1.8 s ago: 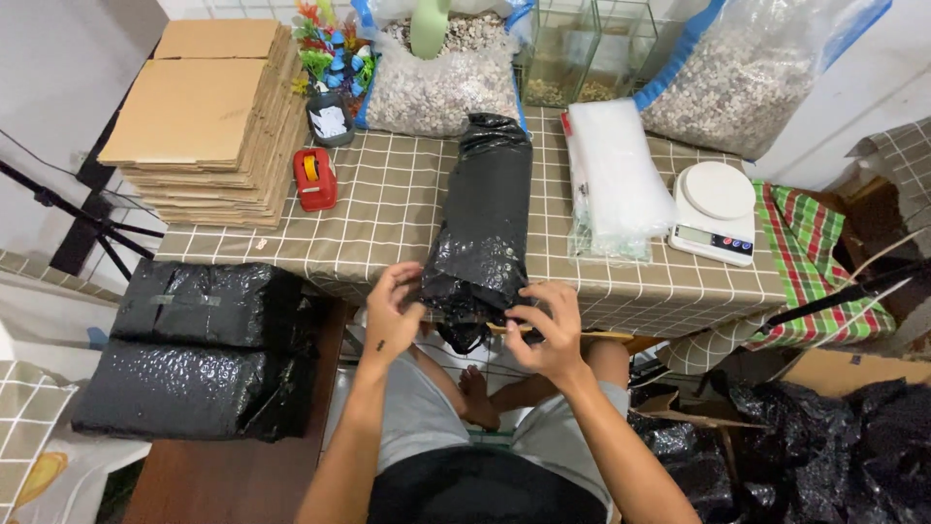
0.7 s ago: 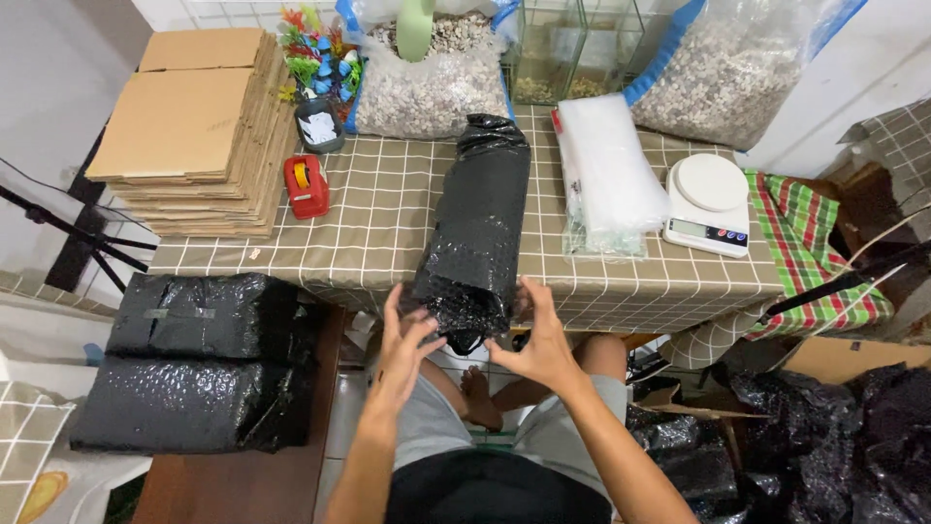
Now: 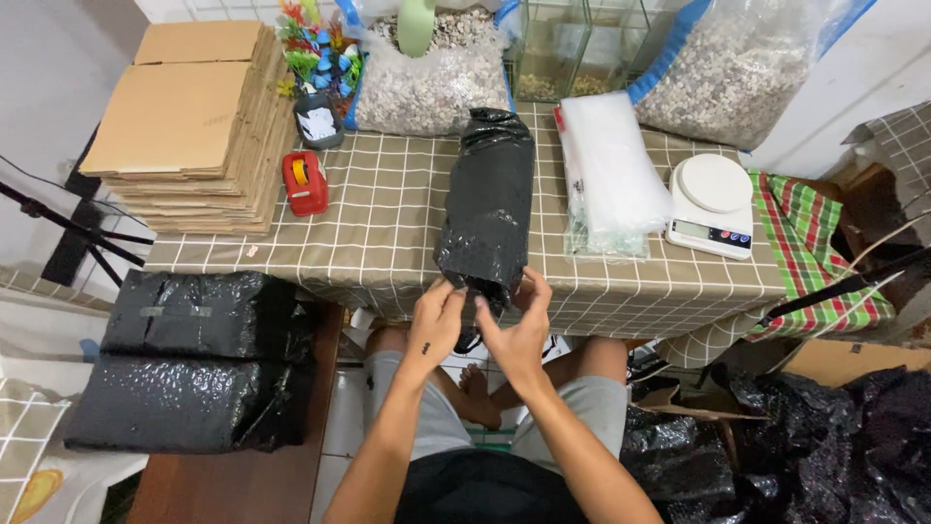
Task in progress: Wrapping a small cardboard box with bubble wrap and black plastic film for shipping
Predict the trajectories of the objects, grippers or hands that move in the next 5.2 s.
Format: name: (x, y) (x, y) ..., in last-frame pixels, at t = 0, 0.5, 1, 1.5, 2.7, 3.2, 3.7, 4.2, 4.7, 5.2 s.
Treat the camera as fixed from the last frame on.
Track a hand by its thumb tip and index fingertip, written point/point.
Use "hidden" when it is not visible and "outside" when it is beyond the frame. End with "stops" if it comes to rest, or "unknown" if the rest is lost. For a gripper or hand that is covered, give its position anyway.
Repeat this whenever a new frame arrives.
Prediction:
box wrapped in black plastic film: (487, 208) (487, 208) (496, 198) (501, 190) (487, 147) (493, 152) (487, 173) (485, 179) (487, 193) (494, 191)
left hand: (460, 293)/(475, 287) (449, 284)/(451, 279) (475, 275)/(471, 273) (494, 261)/(487, 261) (499, 175)/(498, 170) (497, 130)/(482, 120) (474, 128)/(477, 146) (479, 131)/(444, 43) (481, 137)/(498, 119) (485, 159)/(499, 133)
right hand: (480, 301)/(529, 267) (510, 298)/(523, 278) (529, 286)/(534, 265) (516, 285)/(535, 259) (502, 184)/(518, 185) (470, 195)/(510, 79) (491, 181)/(505, 52) (499, 132)/(497, 81) (515, 129)/(507, 103) (548, 143)/(523, 154)

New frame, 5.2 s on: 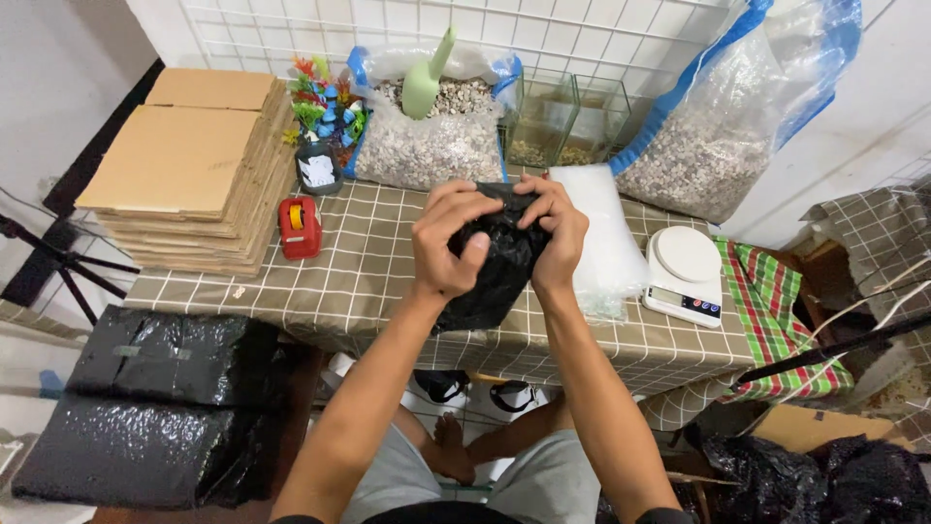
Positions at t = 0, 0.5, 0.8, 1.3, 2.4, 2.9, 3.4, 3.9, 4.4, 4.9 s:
box wrapped in black plastic film: (492, 259) (479, 258) (467, 258) (464, 257) (469, 258) (470, 263) (476, 263) (482, 271) (471, 271) (471, 273)
left hand: (486, 233)/(499, 208) (477, 231)/(488, 231) (448, 223)/(463, 204) (408, 200)/(428, 160) (299, 225)/(298, 240) (302, 254)/(300, 258) (419, 229)/(422, 193) (473, 223)/(451, 189) (475, 227)/(390, 170) (477, 195)/(450, 196)
right hand: (543, 218)/(520, 225) (495, 241)/(495, 208) (456, 263)/(473, 216) (462, 250)/(474, 218) (462, 244)/(477, 218) (461, 252)/(479, 225) (463, 255)/(502, 222) (464, 266)/(509, 234) (454, 268)/(481, 233) (466, 296)/(479, 224)

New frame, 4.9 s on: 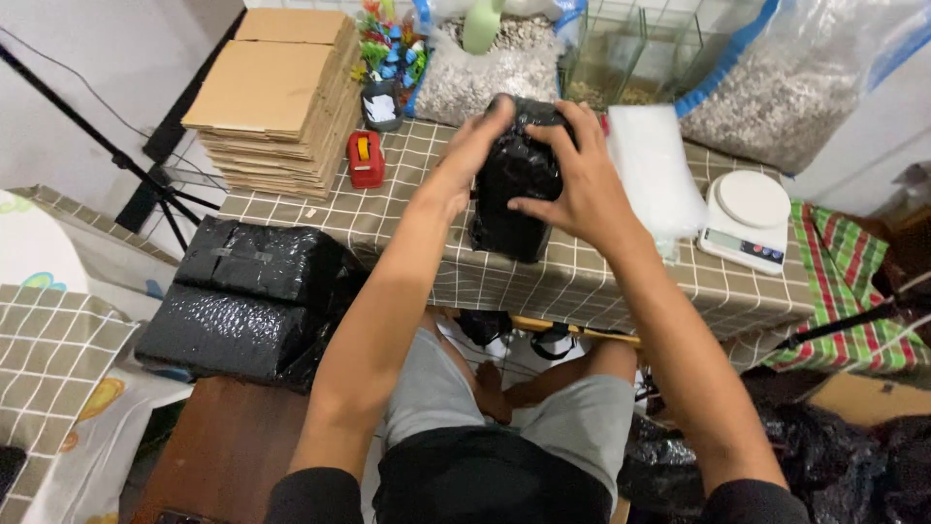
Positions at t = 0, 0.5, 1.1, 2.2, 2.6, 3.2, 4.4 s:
box wrapped in black plastic film: (516, 180) (520, 164) (504, 150) (494, 165) (493, 173) (359, 228) (237, 415)
left hand: (527, 88)/(501, 111) (435, 199)/(457, 191) (472, 197)/(491, 213) (447, 130)/(405, 101) (439, 140)/(410, 143) (302, 205)/(243, 183) (178, 388)/(159, 380)
right hand: (511, 206)/(527, 130) (505, 186)/(558, 104) (472, 198)/(419, 136) (550, 143)/(585, 116) (568, 147)/(593, 154) (445, 267)/(465, 226) (254, 473)/(312, 408)

